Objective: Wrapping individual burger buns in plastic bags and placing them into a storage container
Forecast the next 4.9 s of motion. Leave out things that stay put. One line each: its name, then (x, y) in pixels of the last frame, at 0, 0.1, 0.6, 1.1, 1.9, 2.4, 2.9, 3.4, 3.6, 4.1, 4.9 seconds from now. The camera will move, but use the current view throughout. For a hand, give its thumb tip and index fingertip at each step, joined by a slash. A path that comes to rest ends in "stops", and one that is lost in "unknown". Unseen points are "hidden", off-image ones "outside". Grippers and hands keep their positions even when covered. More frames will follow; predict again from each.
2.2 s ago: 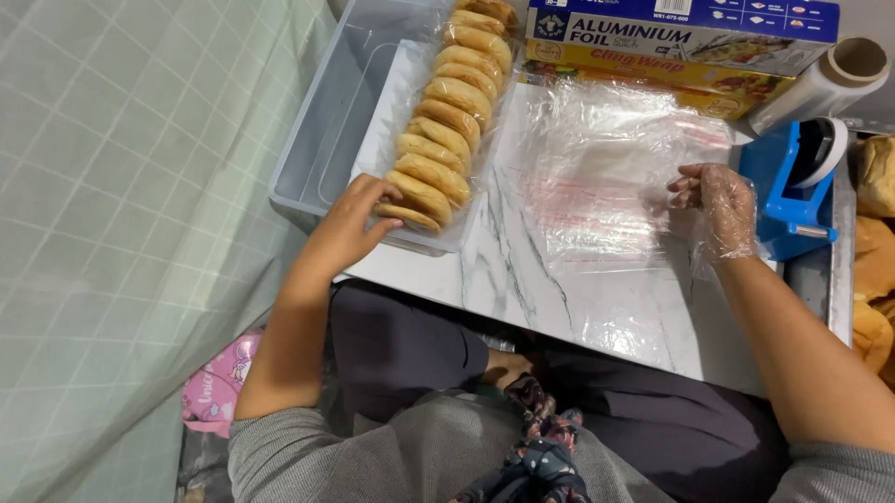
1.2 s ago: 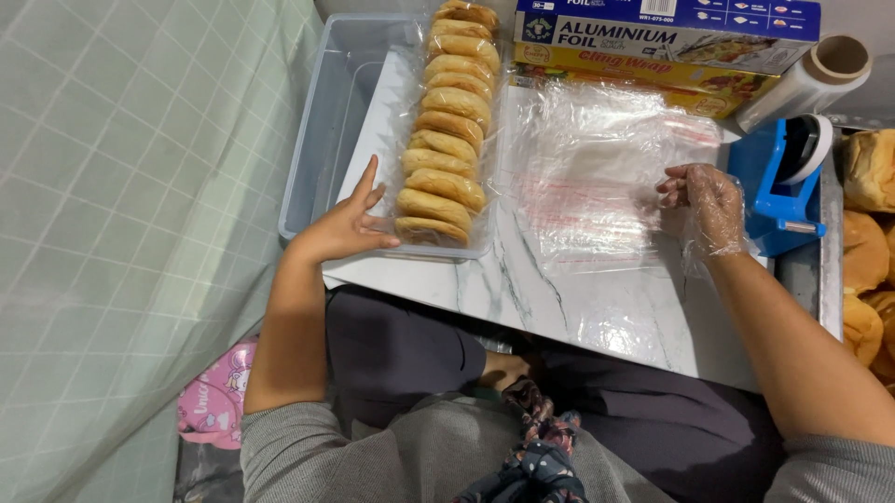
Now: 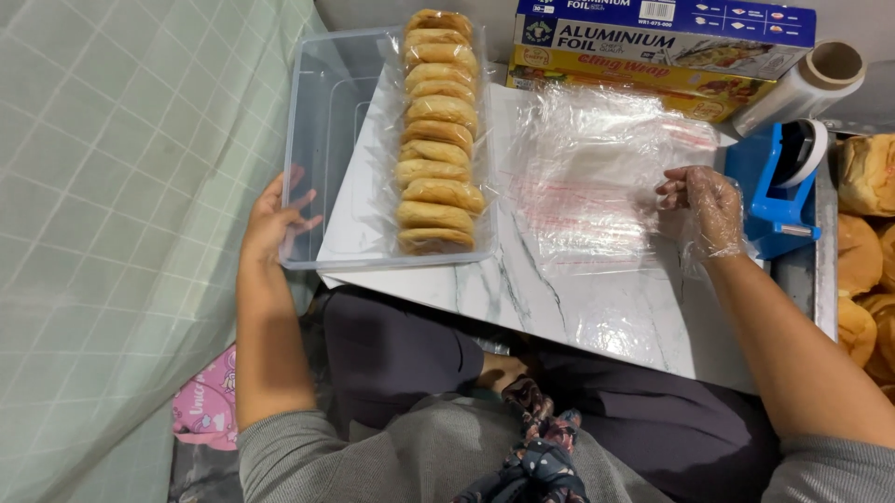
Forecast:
clear plastic storage container: (387, 147) (384, 153) (386, 176) (391, 197) (387, 205) (394, 206) (386, 200) (391, 202) (390, 204) (365, 183) (374, 153)
left hand: (297, 221)/(295, 171) (296, 234)/(291, 184) (323, 280)/(301, 219) (334, 284)/(296, 264) (260, 240)/(186, 217) (250, 196)/(245, 191) (263, 269)/(254, 268) (278, 270)/(259, 217) (300, 297)/(266, 250) (334, 297)/(270, 275) (369, 258)/(302, 246)
right hand: (692, 173)/(672, 176) (691, 171)/(672, 175) (691, 167)/(670, 172) (690, 166)/(668, 174) (679, 173)/(662, 178) (677, 174)/(660, 180) (674, 174)/(659, 177) (674, 173)/(657, 178) (674, 174)/(659, 178) (670, 175)/(654, 180) (669, 176)/(652, 182)

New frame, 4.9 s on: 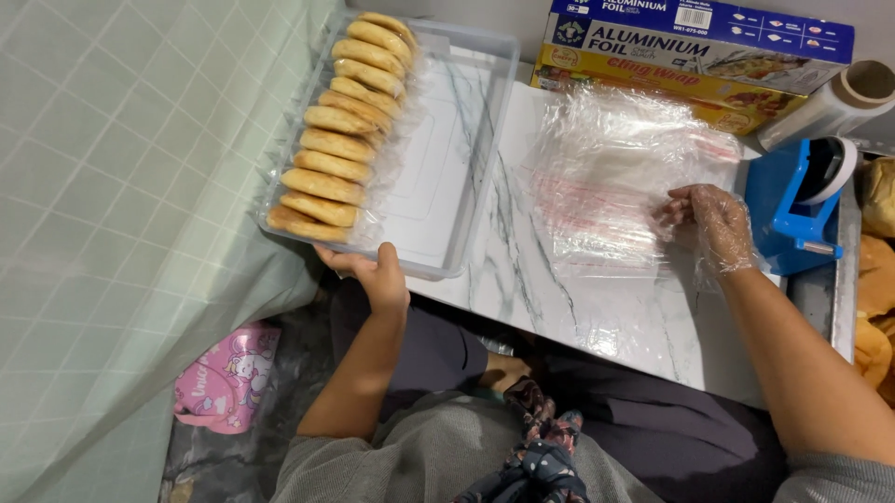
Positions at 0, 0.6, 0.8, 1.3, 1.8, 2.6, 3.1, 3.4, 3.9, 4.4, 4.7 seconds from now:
clear plastic storage container: (396, 145) (409, 120) (408, 117) (407, 118) (407, 115) stops
left hand: (384, 253)/(317, 235) (393, 224)/(329, 209) (394, 218)/(326, 207) (397, 230)/(331, 208) (389, 219)/(326, 213) (421, 261)/(371, 252) (642, 207)/(670, 177) (649, 234)/(657, 183) (625, 218)/(656, 182) (641, 236)/(668, 194) (636, 250)/(659, 209)
right hand: (696, 190)/(677, 195) (692, 189)/(675, 195) (692, 190)/(673, 197) (690, 190)/(670, 199) (687, 190)/(667, 201) (693, 188)/(671, 199) (729, 183)/(728, 182) (701, 198)/(707, 192) (657, 249)/(672, 198) (670, 230)/(678, 217) (687, 215)/(689, 220)

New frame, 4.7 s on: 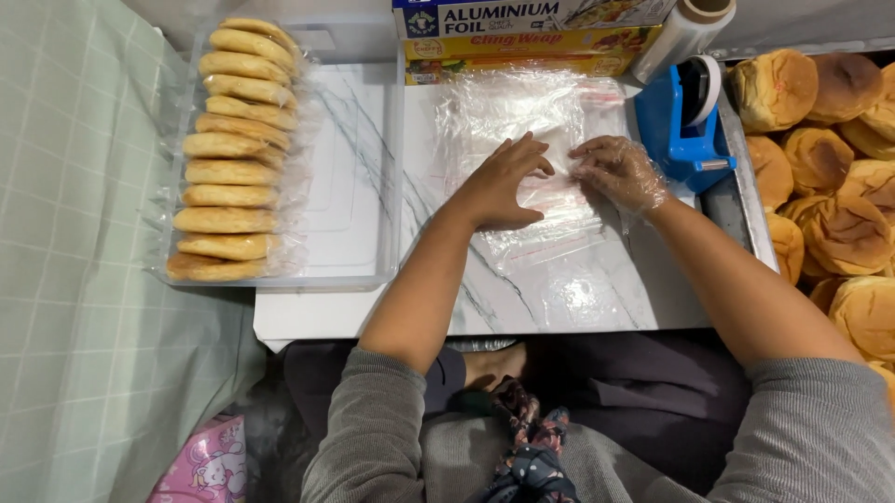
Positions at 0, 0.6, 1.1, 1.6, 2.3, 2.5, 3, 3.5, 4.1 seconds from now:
clear plastic bag: (543, 154) (553, 150) (553, 150) (555, 148) (563, 153) (565, 153) (566, 149) (566, 159) (560, 154)
left hand: (539, 223)/(546, 178) (533, 176)/(537, 172) (523, 175)/(537, 153) (529, 151)/(531, 126) (553, 169)/(551, 154) (545, 162)/(549, 154) (540, 152)/(533, 146) (530, 145)/(535, 139) (550, 182)/(550, 176)
right hand: (575, 174)/(578, 177) (594, 164)/(585, 161) (599, 174)/(599, 173) (594, 182)/(593, 174) (602, 152)/(598, 151) (596, 153)/(594, 154) (605, 144)/(610, 149) (610, 141)/(612, 139) (602, 161)/(602, 156)

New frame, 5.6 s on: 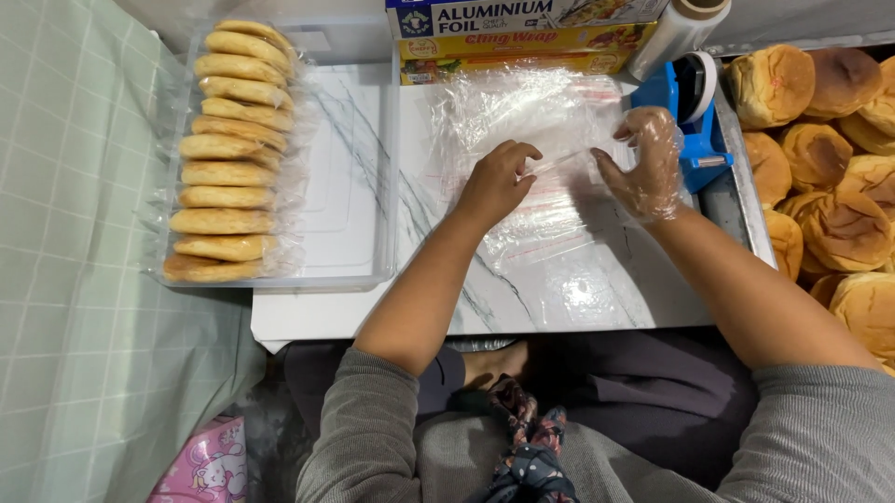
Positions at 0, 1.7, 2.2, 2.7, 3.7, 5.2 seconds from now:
clear plastic bag: (552, 147) (562, 139) (560, 139) (557, 139) (545, 126) (546, 139)
left hand: (527, 179)/(535, 159) (535, 155)/(543, 152) (531, 155)/(539, 152) (531, 154)/(539, 155) (555, 168)/(574, 129) (542, 152)/(461, 86)

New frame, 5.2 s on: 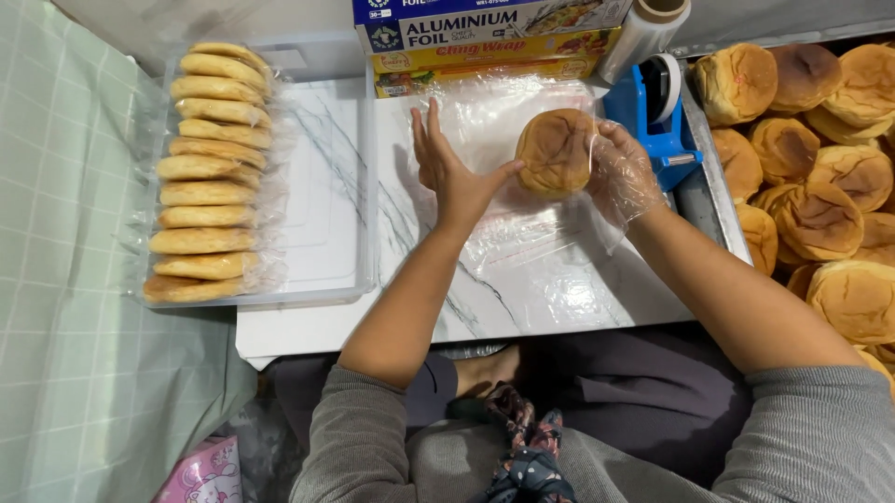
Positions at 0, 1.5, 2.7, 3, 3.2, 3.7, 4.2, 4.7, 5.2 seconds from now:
clear plastic bag: (524, 147) (539, 172) (533, 154) (524, 143) (518, 136) (555, 153) (546, 176) (541, 166) (533, 149)
golden burger bun: (557, 154) (526, 179) (505, 166) (498, 156) (494, 149) (545, 168) (539, 190) (531, 179) (529, 149)
left hand: (522, 159)/(439, 100) (534, 193)/(520, 150) (507, 163)/(497, 145) (495, 144)/(487, 133) (488, 141)/(483, 131) (489, 146)/(521, 130) (514, 156)/(522, 150) (495, 141)/(503, 142) (488, 139)/(493, 149)
right hand: (592, 137)/(600, 127) (554, 192)/(563, 159) (646, 125)/(584, 145) (588, 149)/(598, 153) (594, 143)/(597, 128) (570, 162)/(575, 142) (564, 169)/(563, 153) (592, 150)/(592, 149) (569, 152)/(573, 153)

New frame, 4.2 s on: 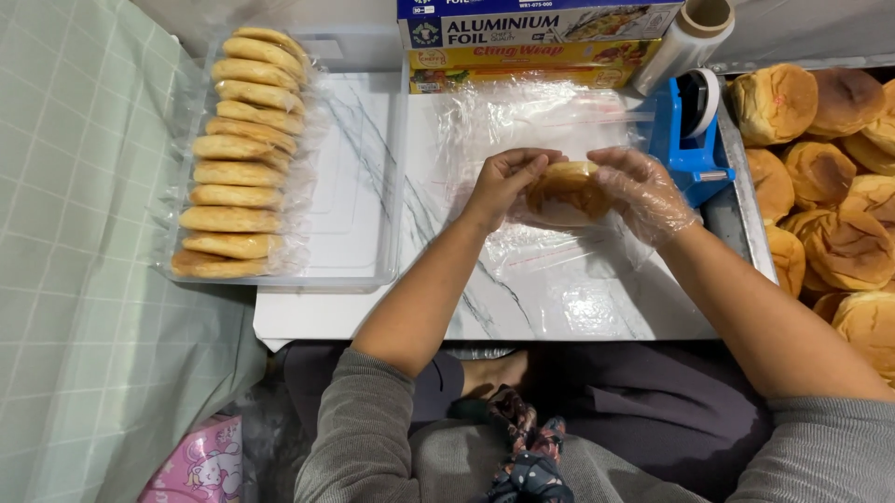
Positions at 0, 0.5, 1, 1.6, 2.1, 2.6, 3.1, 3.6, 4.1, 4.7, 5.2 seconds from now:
clear plastic bag: (576, 179) (573, 168) (566, 151) (562, 164) (560, 157) (578, 155) (580, 165) (568, 185) (576, 199) (564, 192) (439, 94)
golden burger bun: (568, 193) (562, 181) (561, 151) (559, 161) (561, 155) (581, 155) (576, 168) (561, 188) (566, 203) (553, 196) (416, 93)
left hand: (546, 157)/(554, 152) (529, 140)/(536, 142) (521, 138)/(525, 149) (518, 163)/(512, 181) (527, 162)/(521, 182) (557, 166)/(567, 175) (565, 189)/(552, 135) (565, 202)/(566, 171) (558, 225)/(569, 189) (543, 218)/(551, 181) (408, 137)/(424, 94)
right hand: (596, 173)/(596, 157) (627, 156)/(627, 155) (602, 156)/(606, 158) (608, 175)/(617, 189) (556, 195)/(556, 183) (578, 157)/(569, 150) (587, 177)/(596, 169) (603, 164)/(628, 128) (614, 162)/(615, 170) (624, 146)/(631, 146) (563, 211)/(562, 193)

